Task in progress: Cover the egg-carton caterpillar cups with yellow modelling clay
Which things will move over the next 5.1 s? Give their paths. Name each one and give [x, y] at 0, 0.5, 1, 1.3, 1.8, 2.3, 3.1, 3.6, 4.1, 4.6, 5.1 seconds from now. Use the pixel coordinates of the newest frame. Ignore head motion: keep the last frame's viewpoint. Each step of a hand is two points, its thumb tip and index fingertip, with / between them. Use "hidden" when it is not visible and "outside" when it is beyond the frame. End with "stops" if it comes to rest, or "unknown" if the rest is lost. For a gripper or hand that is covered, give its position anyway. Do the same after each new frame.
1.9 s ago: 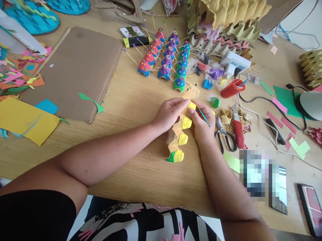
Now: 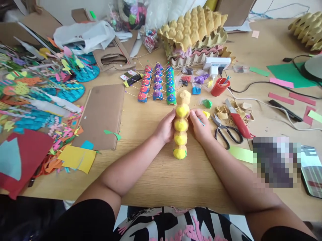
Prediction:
egg-carton strip with yellow clay cups: [182, 125] [183, 127] [184, 127] [183, 127] [184, 126] [184, 127] [184, 132] stops
left hand: [177, 104]/[184, 113] [182, 108]/[189, 114] [183, 108]/[188, 115] [180, 108]/[186, 114] [179, 109]/[184, 115] [180, 110]/[182, 118] [181, 113]/[183, 118] [181, 112]/[182, 118] [181, 111]/[182, 117] [180, 110]/[182, 115] [182, 112]/[183, 117]
right hand: [189, 112]/[187, 116] [186, 117]/[186, 118] [185, 117]/[185, 118] [184, 120]/[184, 115] [185, 119]/[184, 116] [189, 115]/[186, 117] stops

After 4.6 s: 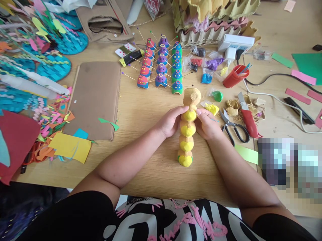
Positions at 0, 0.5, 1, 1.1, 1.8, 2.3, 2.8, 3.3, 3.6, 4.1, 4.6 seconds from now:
thin blue modelling tool: hidden hidden hidden hidden hidden [215, 119] [210, 118] [206, 119] [207, 117] [209, 121] [206, 115]
left hand: [188, 102]/[189, 108] [190, 105]/[190, 111] [190, 107]/[191, 113] [191, 107]/[191, 113] [188, 107]/[190, 112] [186, 105]/[189, 109] [187, 98]/[192, 109] [185, 98]/[191, 108] [194, 107]/[191, 110] [186, 101]/[186, 109] [180, 104]/[180, 100]
right hand: [196, 109]/[193, 117] [198, 108]/[194, 115] [197, 107]/[195, 116] [196, 107]/[195, 117] [198, 107]/[195, 116] [200, 109]/[193, 118] [197, 112]/[191, 115] [189, 116]/[189, 114] [193, 113]/[190, 112] [198, 105]/[195, 116] [197, 106]/[195, 108]

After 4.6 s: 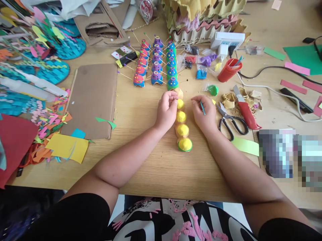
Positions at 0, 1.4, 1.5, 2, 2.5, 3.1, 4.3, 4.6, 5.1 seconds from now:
thin blue modelling tool: [203, 108] [211, 103] [211, 99] [215, 101] [212, 101] [211, 100] hidden hidden [215, 97]
small plastic bag of yellow clay: [213, 102] [205, 96] [201, 90] [202, 98] [198, 98] [198, 97] [200, 97] stops
left hand: [176, 99]/[176, 95] [173, 93]/[175, 91] [173, 93]/[175, 91] [182, 97]/[182, 92] [191, 95]/[189, 90] [192, 95]/[188, 92] [189, 99]/[186, 99] [191, 99]/[187, 99] [194, 102]/[191, 100]
right hand: [193, 101]/[191, 102] [200, 98]/[203, 92] [198, 94]/[201, 90] [203, 90]/[201, 91] [202, 88]/[197, 93] [202, 87]/[199, 94] [196, 92]/[195, 95] [200, 90]/[196, 96] [210, 84]/[204, 95]

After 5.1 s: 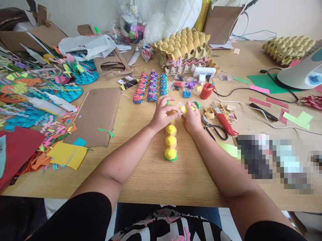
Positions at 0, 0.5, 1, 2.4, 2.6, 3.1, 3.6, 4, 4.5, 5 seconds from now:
small plastic bag of yellow clay: [185, 109] [185, 110] [185, 110] [184, 109] [185, 109] [181, 107] [180, 103] [179, 103] [186, 105] [185, 106]
left hand: [180, 113]/[178, 112] [179, 111]/[179, 106] [181, 112]/[180, 107] [181, 111]/[180, 104] [182, 112]/[180, 105] [176, 106]/[174, 107] [173, 103]/[171, 104] [173, 104]/[171, 105] [176, 107]/[176, 107] [176, 108]/[177, 104]
right hand: [188, 99]/[187, 108] [186, 98]/[188, 108] [186, 99]/[187, 108] [185, 102]/[188, 107] [186, 101]/[188, 106] [184, 103]/[183, 102] [187, 101]/[190, 106] [181, 106]/[189, 107] [187, 99]/[193, 107] [184, 101]/[191, 108]

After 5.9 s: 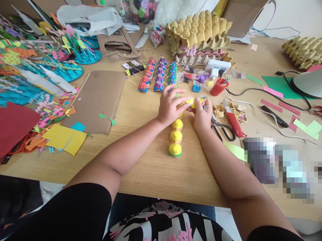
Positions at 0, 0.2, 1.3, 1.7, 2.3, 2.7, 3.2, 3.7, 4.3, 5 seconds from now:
small plastic bag of yellow clay: [194, 102] [195, 103] [197, 102] [197, 102] [198, 101] [197, 102] [197, 103] [196, 102] [201, 100] [198, 101]
small piece of yellow clay: hidden hidden [186, 101] [185, 101] [188, 100] [186, 102] [186, 103] [184, 101] [164, 86] [186, 91]
left hand: [188, 103]/[187, 100] [189, 105]/[187, 103] [187, 102]/[188, 98] [186, 103]/[188, 98] [188, 103]/[189, 97] [188, 104]/[188, 98] [187, 105]/[186, 102] [186, 101]/[186, 99] [166, 84]/[169, 82] [188, 103]/[190, 87]
right hand: [196, 95]/[201, 106] [200, 94]/[201, 104] [192, 99]/[192, 101] [190, 99]/[193, 101] [196, 95]/[195, 103] [191, 95]/[193, 101] [188, 98]/[192, 106] [188, 96]/[190, 102] [197, 92]/[197, 100] [195, 96]/[195, 98]

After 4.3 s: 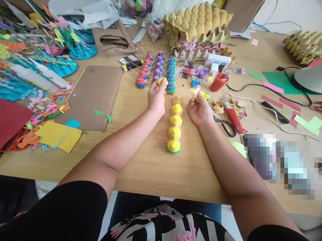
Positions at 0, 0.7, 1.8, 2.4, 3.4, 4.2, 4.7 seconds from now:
small plastic bag of yellow clay: [200, 95] [197, 96] [191, 96] stops
small piece of yellow clay: [163, 81] [185, 86] [182, 87] [173, 79] [178, 79] [178, 81] [181, 82]
left hand: [165, 79]/[168, 77] [187, 98]/[189, 81] [184, 95]/[183, 83] [179, 90]/[174, 71] [182, 93]/[180, 75] [183, 94]/[181, 77] [184, 94]/[182, 79]
right hand: [197, 87]/[197, 95] [194, 91]/[194, 93] [194, 91]/[189, 92] [190, 94]/[194, 92] [184, 97]/[190, 92] [187, 96]/[192, 93] [189, 95]/[194, 94]

